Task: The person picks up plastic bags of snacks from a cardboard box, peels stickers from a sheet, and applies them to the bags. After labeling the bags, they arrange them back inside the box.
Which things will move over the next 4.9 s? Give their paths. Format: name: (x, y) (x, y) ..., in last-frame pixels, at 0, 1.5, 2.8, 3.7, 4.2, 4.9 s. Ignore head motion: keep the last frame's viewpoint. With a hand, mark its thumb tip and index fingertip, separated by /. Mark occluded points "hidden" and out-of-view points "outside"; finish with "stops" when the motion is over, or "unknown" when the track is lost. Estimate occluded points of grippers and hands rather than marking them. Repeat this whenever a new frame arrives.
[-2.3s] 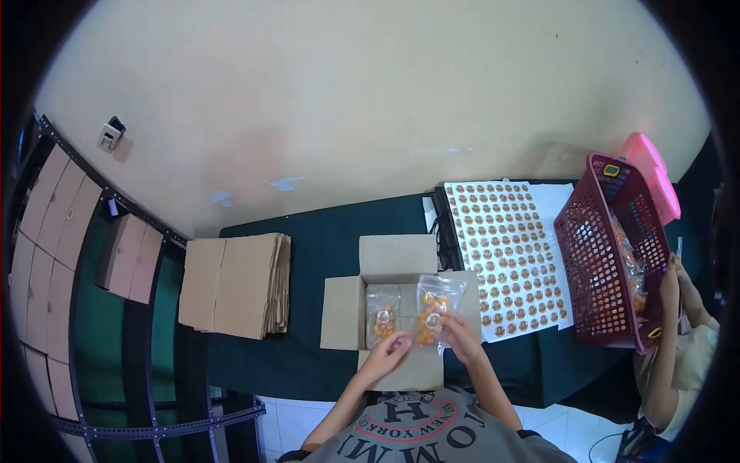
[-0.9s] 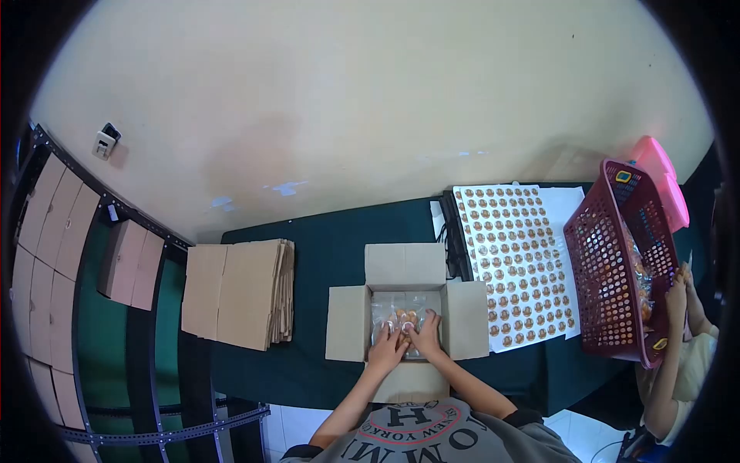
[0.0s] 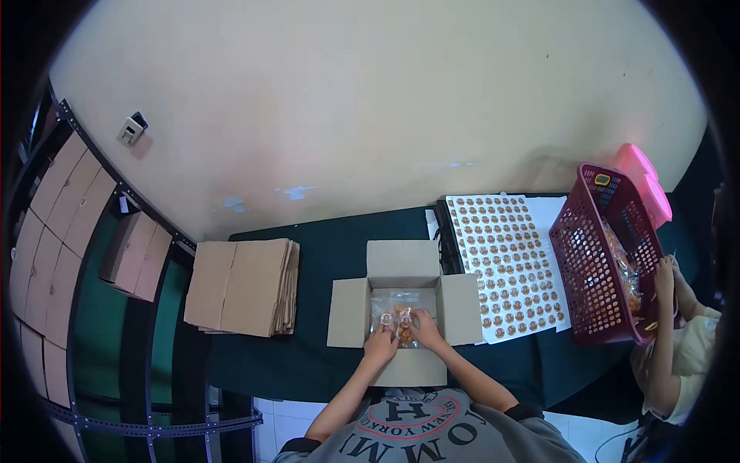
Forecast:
clear bag of orange snacks: hidden hidden (594, 269) (545, 300) (535, 303) (531, 316)
left hand: (397, 339)/(391, 333) (407, 358)/(408, 350) (558, 351)/(558, 347) (506, 288)/(542, 287) (511, 305)/(522, 301) (513, 320)/(509, 318)
right hand: (407, 324)/(411, 313) (496, 341)/(491, 338) (589, 267)/(598, 255) (590, 282)/(588, 281) (563, 297)/(556, 295) (551, 312)/(544, 315)

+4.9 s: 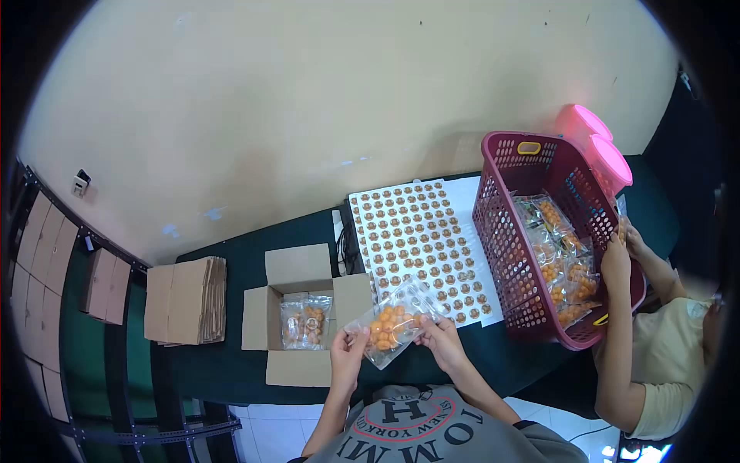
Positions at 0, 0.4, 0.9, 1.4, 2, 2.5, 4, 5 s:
clear bag of orange snacks: (393, 324) (395, 328) (371, 300) (362, 306) (336, 311) (285, 341) (242, 364) (245, 357)
left hand: (364, 329)/(364, 327) (365, 333)/(374, 348) (381, 344)/(386, 343) (356, 342)/(364, 358) (329, 343)/(338, 360) (283, 350)/(288, 339) (238, 364)/(244, 359) (245, 358)/(249, 352)
right hand: (423, 318)/(416, 321) (425, 316)/(422, 326) (398, 340)/(394, 341) (373, 335)/(375, 348) (341, 342)/(340, 346) (378, 323)/(385, 318) (405, 336)/(415, 328) (405, 338)/(412, 333)

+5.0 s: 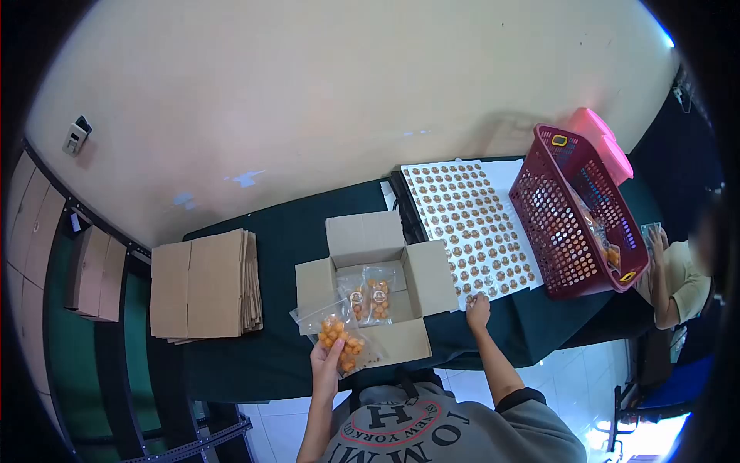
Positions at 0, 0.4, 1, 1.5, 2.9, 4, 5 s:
clear bag of orange snacks: (336, 339) (330, 338) (338, 332) (334, 325) (348, 324) (359, 336) (348, 349)
left hand: (340, 340)/(340, 332) (332, 340)/(332, 331) (340, 335)/(340, 328) (337, 330)/(335, 321) (353, 330)/(348, 320) (362, 340)/(358, 330) (352, 352)/(347, 342)

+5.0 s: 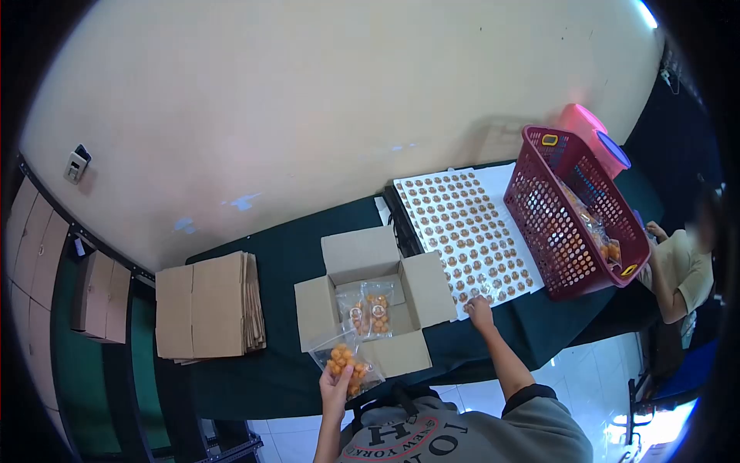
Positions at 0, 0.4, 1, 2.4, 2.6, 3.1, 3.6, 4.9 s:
clear bag of orange snacks: (346, 363) (340, 367) (337, 368) (334, 363) (331, 362) (343, 343) (355, 314) (359, 306)
round printed sticker: hidden (468, 307) (468, 307) (468, 309) (469, 307) (457, 288) (366, 324) (363, 313)
left hand: (350, 366)/(345, 357) (346, 371)/(341, 362) (343, 372)/(336, 363) (343, 369)/(336, 361) (340, 369)/(334, 361) (344, 351)/(340, 340) (355, 327)/(356, 318) (356, 312)/(361, 307)
right hand: (468, 308)/(469, 305) (468, 305)/(469, 304) (467, 307)/(470, 304) (469, 310)/(470, 306) (469, 304)/(472, 306) (460, 290)/(461, 287) (373, 324)/(377, 312) (370, 311)/(388, 285)

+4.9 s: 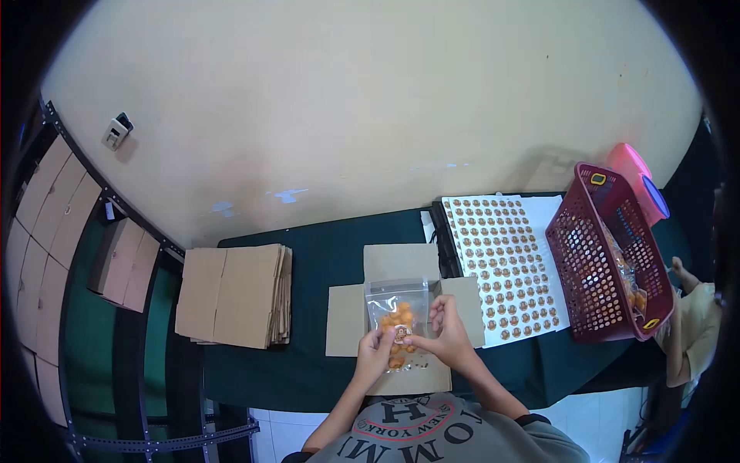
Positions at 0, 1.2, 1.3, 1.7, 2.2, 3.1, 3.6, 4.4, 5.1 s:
clear bag of orange snacks: (399, 325) (402, 322) (407, 325) (402, 314) (389, 306) (388, 308) (389, 307) (384, 314) (377, 307)
round printed sticker: (401, 333) (405, 330) (407, 331) (402, 319) (389, 313) (386, 315) (389, 314) (384, 323) (381, 318)
left hand: (394, 331)/(399, 326) (398, 329)/(403, 325) (403, 334)/(405, 328) (399, 323)/(403, 316) (382, 307)/(388, 309) (381, 316)/(385, 320) (381, 318)/(382, 321) (381, 319)/(375, 323) (370, 314)/(369, 311)
right hand: (410, 333)/(432, 311) (414, 322)/(411, 315) (408, 322)/(405, 316) (404, 310)/(402, 308) (397, 309)/(389, 302) (390, 312)/(385, 305) (388, 321)/(388, 307) (388, 321)/(384, 315) (378, 326)/(378, 314)

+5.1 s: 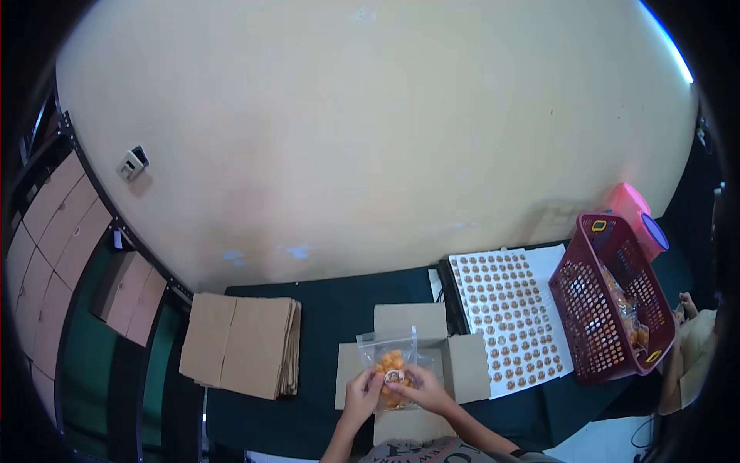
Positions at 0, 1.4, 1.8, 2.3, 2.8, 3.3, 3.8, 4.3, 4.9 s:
clear bag of orange snacks: (391, 368) (373, 360) (366, 362) (335, 373) (386, 387) (404, 408) (381, 414) (352, 424) (354, 442)
round printed sticker: (394, 377) hidden hidden hidden hidden hidden hidden hidden (362, 446)
left hand: (384, 375)/(383, 371) (355, 349)/(356, 352) (359, 349)/(361, 349) (309, 338)/(316, 344) (372, 382)/(361, 367) (391, 387)/(397, 388) (373, 393)/(371, 393) (318, 392)/(328, 390) (327, 403)/(336, 420)
right hand: (392, 385)/(391, 374) (389, 363)/(398, 345) (368, 360)/(373, 355) (351, 385)/(359, 382) (400, 386)/(398, 391) (416, 397)/(424, 382) (382, 415)/(397, 411) (373, 445)/(383, 441) (390, 462)/(381, 452)

